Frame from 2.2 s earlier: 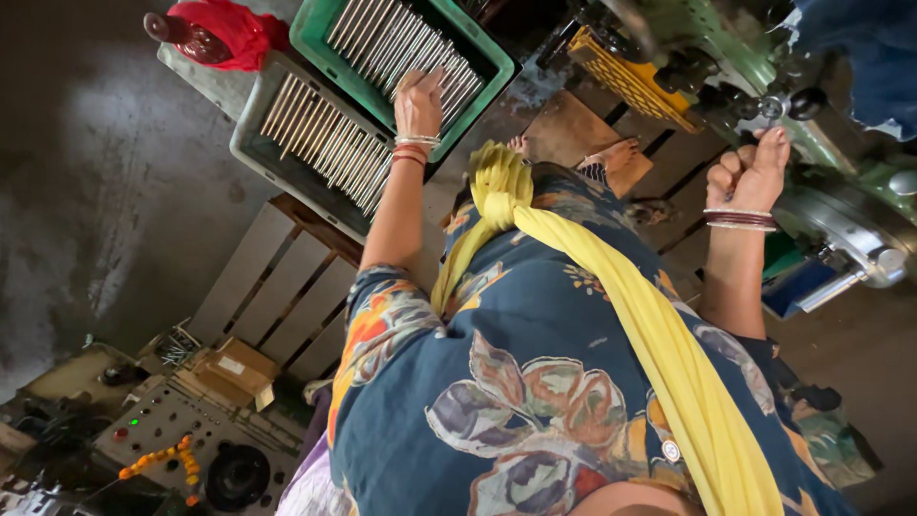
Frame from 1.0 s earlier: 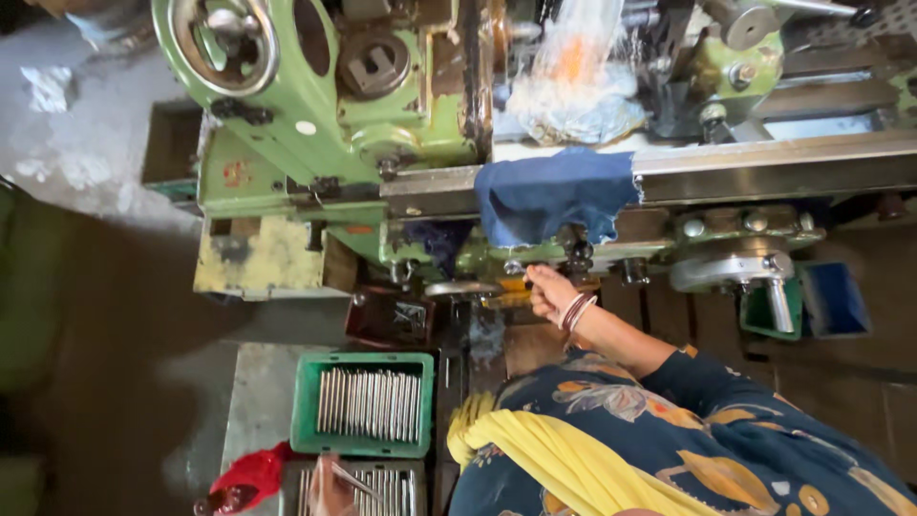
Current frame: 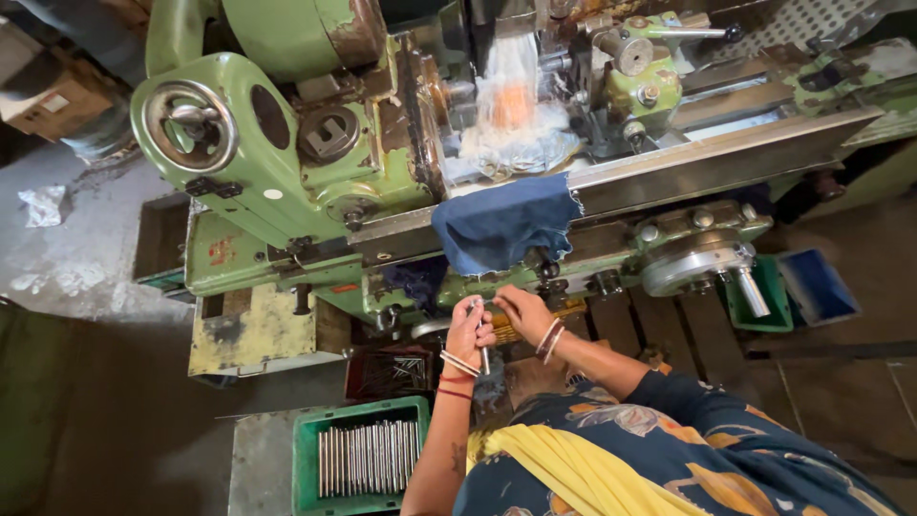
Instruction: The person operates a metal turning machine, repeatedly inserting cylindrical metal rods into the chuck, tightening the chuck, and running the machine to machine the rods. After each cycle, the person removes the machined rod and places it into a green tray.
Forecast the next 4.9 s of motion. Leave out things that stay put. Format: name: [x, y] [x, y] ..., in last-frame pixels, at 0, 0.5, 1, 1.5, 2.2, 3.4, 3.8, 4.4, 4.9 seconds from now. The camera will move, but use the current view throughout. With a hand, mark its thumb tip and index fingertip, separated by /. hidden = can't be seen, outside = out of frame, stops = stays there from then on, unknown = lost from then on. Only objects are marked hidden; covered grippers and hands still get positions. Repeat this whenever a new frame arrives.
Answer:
tailstock lever with black knob: [693, 32] [693, 32] hidden hidden outside outside outside outside outside
steel rod: [483, 344] [478, 309] [484, 310] [495, 270] [585, 16] [561, 14] [561, 14] [561, 5] [551, 12]
steel rod: hidden hidden hidden hidden outside outside outside outside [562, 8]
metal drive dog collar: [474, 304] [477, 306] [489, 309] [491, 276] outside [527, 3] [527, 3] outside [520, 11]
small metal key: [491, 304] [534, 295] [575, 287] [614, 279] hidden hidden hidden hidden hidden
left hand: [480, 303]/[479, 296] [493, 301]/[476, 304] [499, 300]/[477, 315] [509, 266]/[490, 282] outside outside/[539, 1] outside/[533, 0] outside outside/[531, 6]
right hand: [497, 297]/[497, 298] [497, 302]/[500, 323] [523, 298]/[524, 313] [601, 282]/[603, 284] outside outside outside outside outside

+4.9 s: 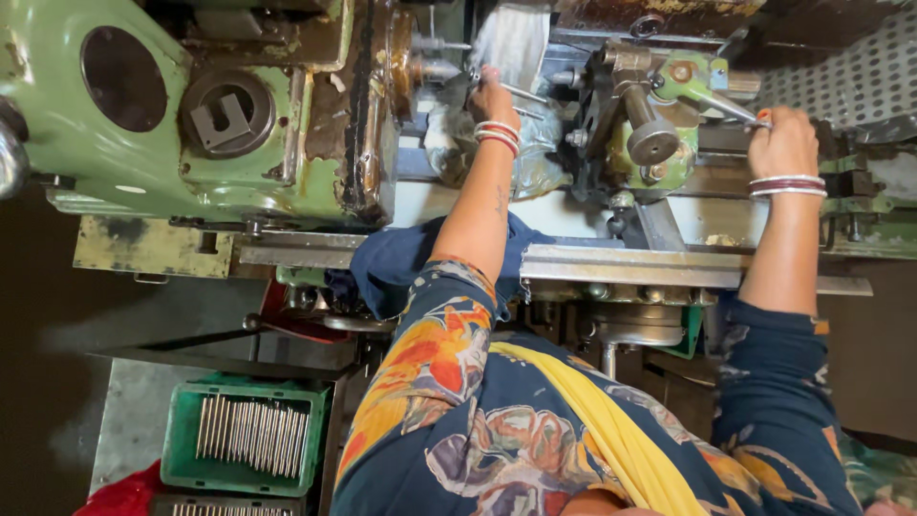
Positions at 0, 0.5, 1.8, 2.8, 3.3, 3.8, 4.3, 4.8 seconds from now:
tailstock lever with black knob: [725, 105] [710, 116] [685, 137] stops
steel rod: [513, 90] [499, 82] [479, 115] stops
steel rod: [519, 112] [511, 109] [317, 271] [266, 465] [265, 423] [187, 511] hidden hidden
metal drive dog collar: [474, 73] [460, 79] [415, 174] stops
metal drive dog collar: hidden hidden [298, 226] [315, 416] [309, 368] [402, 349] [394, 341] [404, 345]
small metal key: hidden hidden hidden hidden [323, 373] [407, 364] [400, 356] [408, 360]
left hand: [481, 46]/[494, 63] [462, 43]/[481, 48] [307, 257]/[287, 243] [307, 437]/[288, 424] [297, 409]/[294, 399] [184, 505]/[180, 494] outside outside
right hand: [763, 118]/[764, 120] [743, 136]/[742, 133] [630, 358]/[636, 350] [314, 423]/[321, 432] [325, 370]/[329, 369] [411, 360]/[413, 365] [404, 351]/[405, 357] [412, 354]/[414, 361]

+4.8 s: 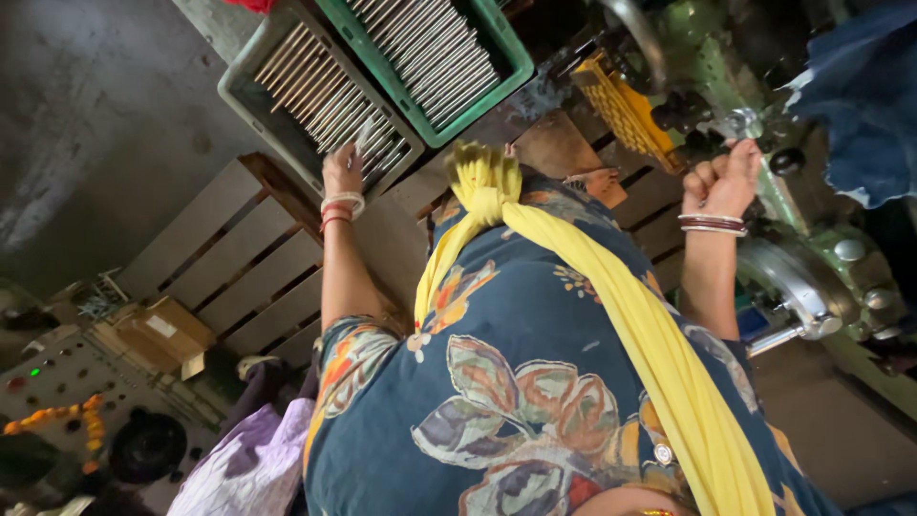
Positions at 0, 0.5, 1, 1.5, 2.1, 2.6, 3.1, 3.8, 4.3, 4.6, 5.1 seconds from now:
steel rod: [362, 139] [396, 62] [644, 123] [670, 123] [607, 89] [586, 60] outside outside outside outside outside
metal drive dog collar: [742, 122] [718, 102] [689, 78] [675, 100] [614, 116] [572, 60] [881, 130] outside outside outside outside
small metal key: [734, 142] [707, 124] hidden hidden hidden [703, 176] outside hidden hidden hidden hidden
left hand: [364, 141]/[358, 137] [384, 1]/outside [687, 111]/[714, 72] [696, 126]/[707, 96] [668, 144]/[641, 134] [630, 72]/[588, 72] outside outside outside outside outside
right hand: [753, 141]/[736, 148] [724, 125]/[711, 135] [696, 112]/[679, 117] [704, 111]/[680, 124] [636, 116]/[613, 156] [703, 178]/[690, 180] outside outside outside outside outside

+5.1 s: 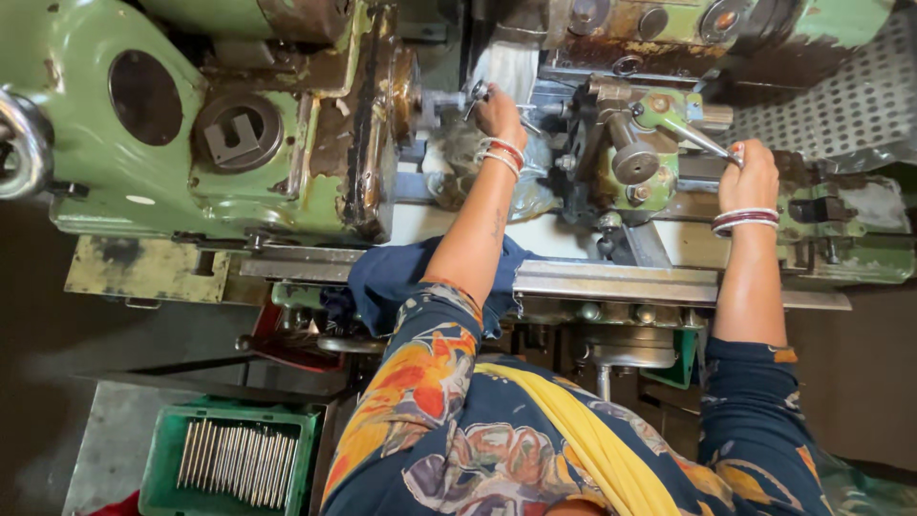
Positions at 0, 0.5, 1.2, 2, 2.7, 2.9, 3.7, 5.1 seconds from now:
steel rod: [516, 106] [516, 106] [511, 115] [505, 126] hidden hidden [290, 382] [220, 484]
steel rod: [519, 118] [518, 116] [501, 102] [498, 106] [492, 109] [492, 109] hidden hidden
metal drive dog collar: [464, 103] [464, 103] hidden hidden hidden hidden [293, 371] [444, 318]
metal drive dog collar: [480, 93] [478, 92] [465, 87] [460, 102] [456, 106] [456, 106] hidden hidden
left hand: [486, 73]/[491, 87] [485, 75]/[488, 86] [472, 64]/[481, 74] [458, 73]/[474, 76] [503, 92]/[490, 107] [539, 138]/[524, 133] [290, 379]/[271, 375] [206, 487]/[207, 472]
right hand: [738, 146]/[735, 151] [739, 145]/[737, 151] [717, 158]/[721, 161] [731, 146]/[724, 150] outside [753, 304]/[752, 298] [417, 373]/[416, 375] [419, 349]/[423, 357]

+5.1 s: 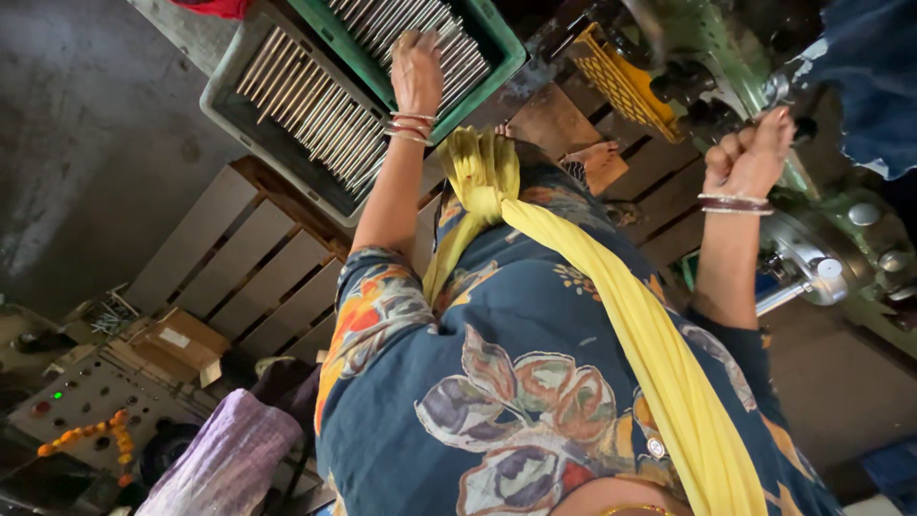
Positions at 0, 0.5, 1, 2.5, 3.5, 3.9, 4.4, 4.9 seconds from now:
steel rod: hidden [379, 160] [375, 168] [608, 73] [564, 29] [700, 54] outside outside
metal drive dog collar: [775, 90] [773, 87] [741, 67] hidden [560, 27] [692, 51] outside outside
small metal key: [759, 115] [758, 112] [731, 95] hidden [724, 164] [837, 188] outside hidden
left hand: [431, 41]/[439, 24] [366, 154]/[338, 160] [366, 154]/[364, 155] [670, 182]/[662, 163] [607, 31]/[561, 40] [759, 54]/[712, 59] outside outside
right hand: [784, 111]/[764, 122] [778, 112]/[759, 123] [754, 92]/[734, 103] [651, 172]/[645, 197] [712, 161]/[703, 162] [823, 187]/[811, 188] outside outside

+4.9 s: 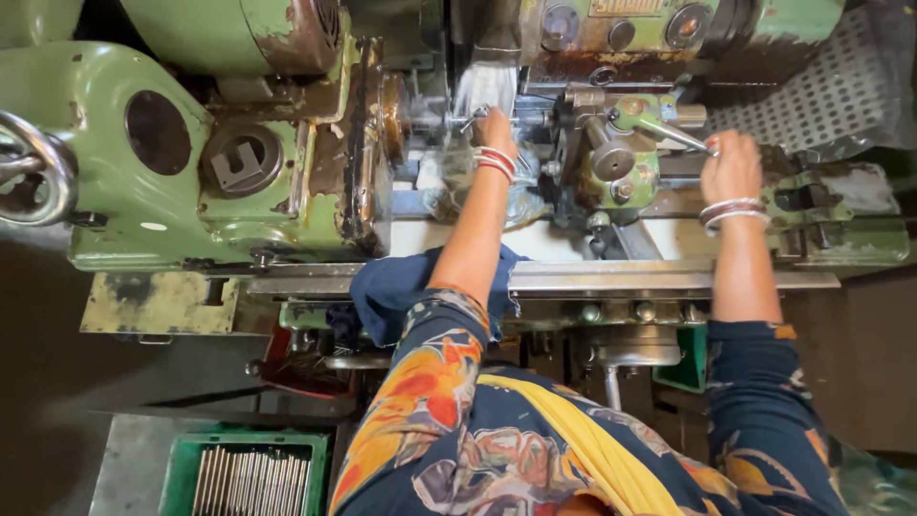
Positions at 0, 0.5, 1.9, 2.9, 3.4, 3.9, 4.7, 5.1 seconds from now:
steel rod: [496, 120] [496, 120] [496, 120] [490, 134] [493, 133] [399, 198] [219, 323] [310, 433]
steel rod: [502, 136] [498, 141] [507, 133] [482, 124] [485, 122] [483, 121] [483, 121] hidden
metal drive dog collar: [480, 115] [466, 116] [469, 109] [456, 117] [448, 122] [448, 121] [448, 121] hidden
metal drive dog collar: [450, 123] [450, 123] [450, 123] hidden hidden hidden [203, 323] [344, 402]
small metal key: hidden hidden hidden hidden hidden hidden [562, 381] [359, 403]
left hand: [491, 93]/[495, 104] [475, 94]/[482, 108] [472, 89]/[482, 100] [451, 89]/[468, 96] [444, 90]/[462, 91] [512, 107]/[506, 117] [224, 318]/[222, 313] [338, 415]/[319, 402]
right hand: [720, 140]/[717, 132] [709, 146]/[707, 145] [711, 142]/[710, 139] [711, 130]/[714, 131] [696, 162]/[701, 156] outside/[914, 215] [548, 385]/[548, 379] [365, 392]/[365, 400]

